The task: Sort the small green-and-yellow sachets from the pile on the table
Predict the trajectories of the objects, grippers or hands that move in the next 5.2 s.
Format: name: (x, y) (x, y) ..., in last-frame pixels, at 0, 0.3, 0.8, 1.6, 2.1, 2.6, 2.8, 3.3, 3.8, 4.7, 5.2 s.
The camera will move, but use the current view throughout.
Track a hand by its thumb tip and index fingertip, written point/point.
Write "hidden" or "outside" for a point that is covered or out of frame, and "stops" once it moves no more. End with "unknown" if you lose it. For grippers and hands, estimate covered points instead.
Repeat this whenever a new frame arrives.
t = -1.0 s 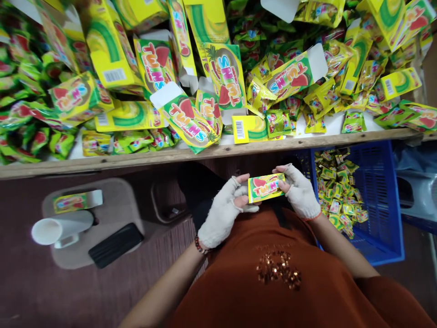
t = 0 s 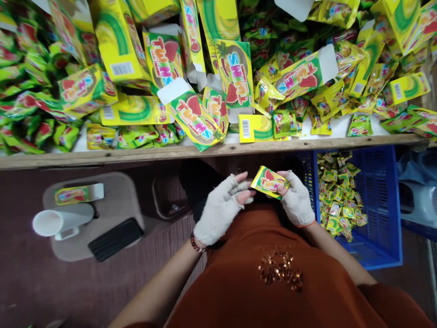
small yellow-green Twins carton: (270, 182) (253, 197) (260, 206) (263, 209) (262, 206) (260, 208) (266, 206) (259, 195) (263, 198) (263, 213) (266, 213)
left hand: (253, 192)/(250, 177) (254, 189)/(251, 179) (262, 208)/(263, 202) (266, 215)/(258, 193) (260, 210)/(258, 198) (260, 219)/(262, 199) (262, 216)/(263, 198) (259, 201)/(255, 186) (267, 204)/(260, 187) (256, 212)/(262, 208) (259, 214)/(266, 211)
right hand: (274, 186)/(275, 177) (259, 210)/(267, 210) (266, 200)/(267, 208) (267, 203)/(262, 204) (265, 211)/(270, 194) (271, 203)/(272, 197) (274, 195)/(277, 191) (270, 193)/(265, 187) (268, 190)/(264, 190) (268, 204)/(264, 208) (271, 206)/(272, 210)

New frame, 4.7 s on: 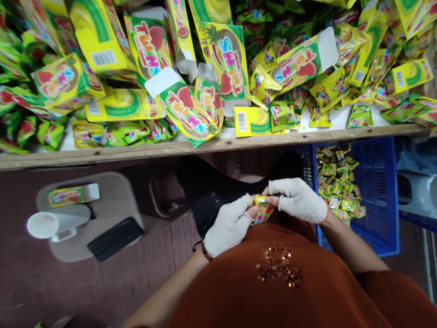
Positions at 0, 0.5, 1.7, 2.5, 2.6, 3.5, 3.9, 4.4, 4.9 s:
small yellow-green Twins carton: (262, 209) (265, 208) (255, 208) (249, 195) (249, 195) (260, 217) (261, 217) (258, 217) (259, 213)
left hand: (254, 208)/(261, 203) (258, 209)/(265, 206) (250, 204)/(246, 197) (243, 199)/(240, 198) (241, 199)/(240, 200) (262, 214)/(265, 208) (262, 208)/(261, 212) (261, 207)/(258, 212) (256, 205)/(254, 201)
right hand: (267, 199)/(263, 203) (270, 201)/(271, 205) (261, 202)/(257, 198) (258, 203)/(257, 206) (258, 203)/(257, 207) (269, 206)/(269, 211) (270, 201)/(267, 204) (264, 199)/(269, 206) (262, 201)/(262, 204)

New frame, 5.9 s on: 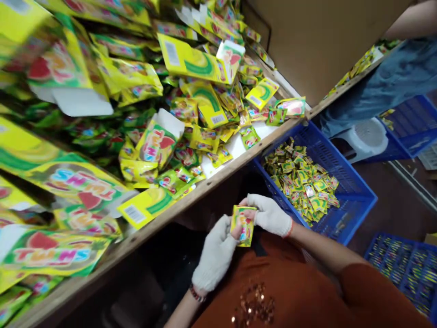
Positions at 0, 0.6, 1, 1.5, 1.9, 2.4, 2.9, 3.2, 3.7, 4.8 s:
small yellow-green Twins carton: (156, 144) (156, 144) (156, 144) (156, 144) (156, 144) (156, 144) (151, 131) (167, 124) (176, 156) (198, 206)
bunch of green-and-yellow sachets: hidden hidden hidden hidden (185, 169) (164, 187) (190, 165) (210, 142) (203, 147) (195, 214)
left hand: (244, 225)/(239, 230) (221, 221)/(225, 219) (162, 214)/(169, 209) (126, 191)/(132, 179) (128, 175)/(137, 165) (145, 205)/(161, 189) (164, 162)/(154, 151) (188, 137)/(141, 108) (173, 174)/(161, 140) (206, 219)/(197, 197)
right hand: (242, 213)/(238, 210) (269, 186)/(274, 193) (209, 142)/(209, 124) (179, 183)/(175, 163) (188, 175)/(180, 166) (163, 198)/(164, 189) (182, 172)/(182, 161) (204, 140)/(212, 126) (192, 151)/(195, 139) (201, 231)/(212, 232)

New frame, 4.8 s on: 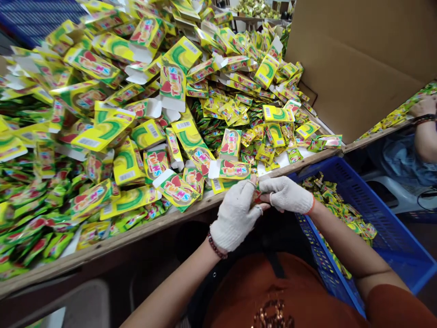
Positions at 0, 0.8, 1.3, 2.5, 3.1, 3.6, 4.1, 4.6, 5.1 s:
small yellow-green Twins carton: (254, 190) (258, 245) (258, 261) (290, 216) hidden hidden hidden hidden hidden
bunch of yellow sachets: hidden hidden hidden hidden hidden (248, 133) (242, 159) (248, 183) (262, 177)
open yellow-green Twins carton: (230, 144) (230, 144) (230, 144) (230, 144) (230, 144) (230, 144) (230, 144) (230, 144) (235, 136)
left hand: (259, 199)/(258, 181) (253, 234)/(252, 234) (257, 251)/(246, 237) (256, 218)/(256, 208) (220, 129)/(224, 127) (205, 122)/(205, 125) (232, 158)/(225, 162) (243, 183)/(236, 187) (237, 142)/(227, 122)
right hand: (259, 202)/(265, 206) (262, 228)/(263, 230) (260, 237)/(254, 242) (298, 213)/(295, 221) (248, 139)/(251, 131) (252, 135)/(254, 138) (248, 157)/(251, 157) (245, 185)/(247, 171) (258, 176)/(260, 168)

